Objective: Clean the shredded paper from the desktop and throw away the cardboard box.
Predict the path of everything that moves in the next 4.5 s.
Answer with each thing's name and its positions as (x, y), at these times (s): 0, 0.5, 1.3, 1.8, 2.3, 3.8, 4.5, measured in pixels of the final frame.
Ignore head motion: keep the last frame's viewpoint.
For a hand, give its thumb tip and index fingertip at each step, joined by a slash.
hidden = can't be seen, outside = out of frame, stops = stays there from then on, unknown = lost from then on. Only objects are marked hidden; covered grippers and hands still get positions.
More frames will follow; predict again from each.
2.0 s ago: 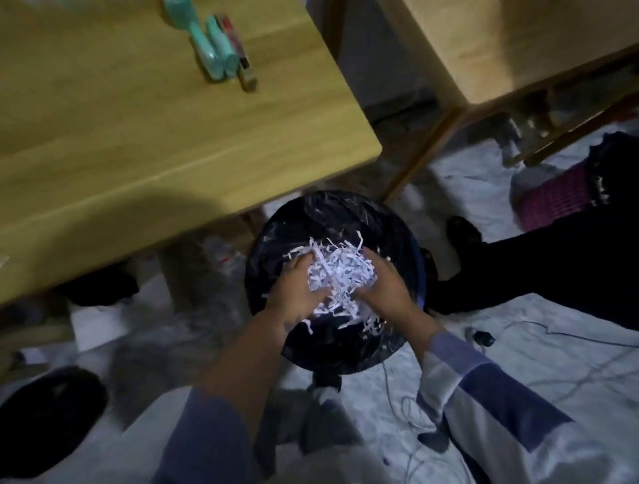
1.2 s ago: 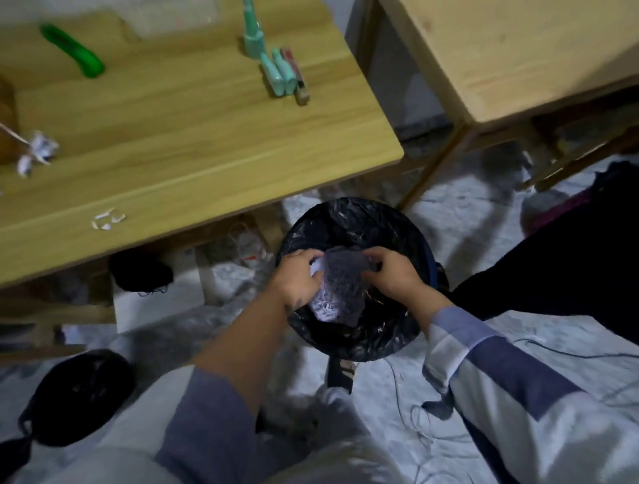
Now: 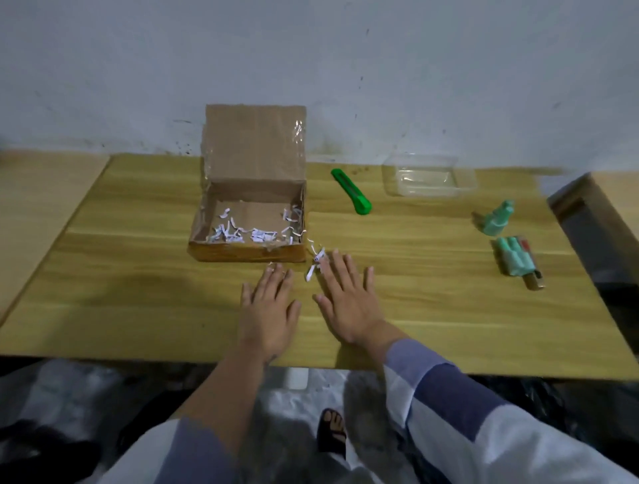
small white paper scraps: (316, 261) (336, 273) (514, 322) (504, 311) (533, 356) hidden hidden
left hand: (299, 297)/(290, 270) (338, 302)/(331, 271) (495, 319)/(526, 285) (479, 308)/(481, 278) (479, 308)/(480, 277) (287, 261)/(287, 233) (228, 238)/(195, 193)
right hand: (320, 293)/(324, 257) (340, 280)/(337, 259) (526, 328)/(545, 309) (508, 326)/(499, 300) (540, 377)/(535, 364) (372, 271)/(366, 254) (284, 190)/(285, 187)

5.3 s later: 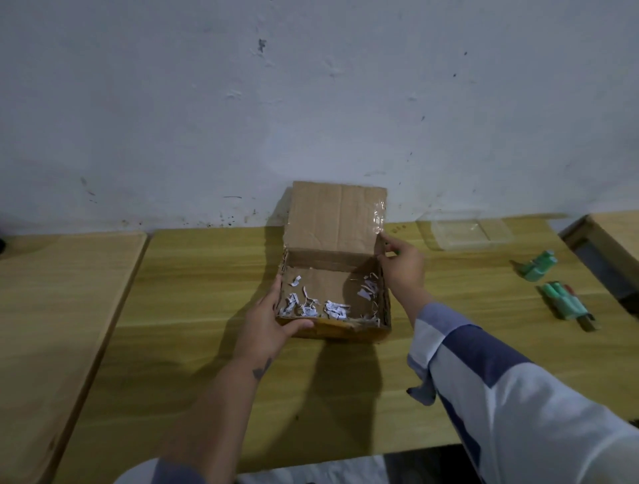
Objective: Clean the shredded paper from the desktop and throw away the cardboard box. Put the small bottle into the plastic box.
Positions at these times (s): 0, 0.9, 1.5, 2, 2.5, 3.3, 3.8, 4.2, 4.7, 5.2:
brown cardboard box: (334, 267) outside outside outside outside outside outside hidden hidden hidden
bunch of small mint-green bottles: (557, 291) (557, 291) (557, 291) (557, 291) (557, 291) (557, 291) (549, 276) (558, 257) (539, 237) (462, 222)
left hand: (315, 321)/(278, 269) outside outside outside outside (512, 312)/(496, 290) (470, 247)/(439, 221) (464, 240)/(438, 218) (457, 244)/(439, 222) (457, 245)/(438, 222)
right hand: (383, 255)/(382, 234) outside outside outside outside (610, 330)/(590, 316) (566, 290)/(560, 270) (547, 261)/(547, 243) (531, 242)/(530, 229) (469, 237)/(454, 220)

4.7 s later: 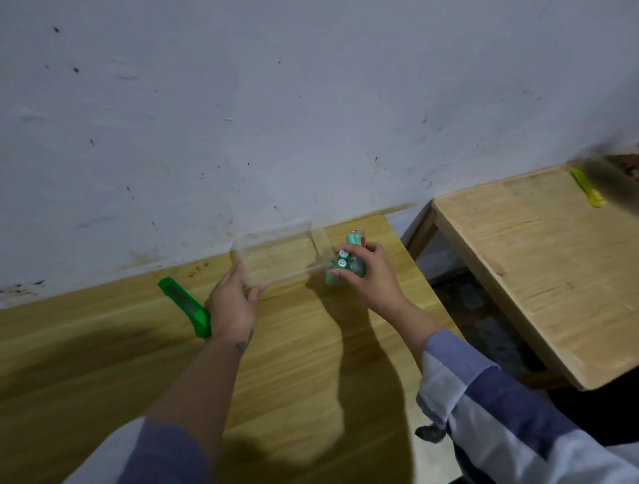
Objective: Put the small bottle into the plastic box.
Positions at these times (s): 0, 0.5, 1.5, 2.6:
bunch of small mint-green bottles: (347, 259) (269, 250) (265, 253) (265, 264)
right hand: (333, 273)/(335, 252) (270, 273)/(256, 251) (263, 260)/(264, 247) (280, 247)/(275, 247)

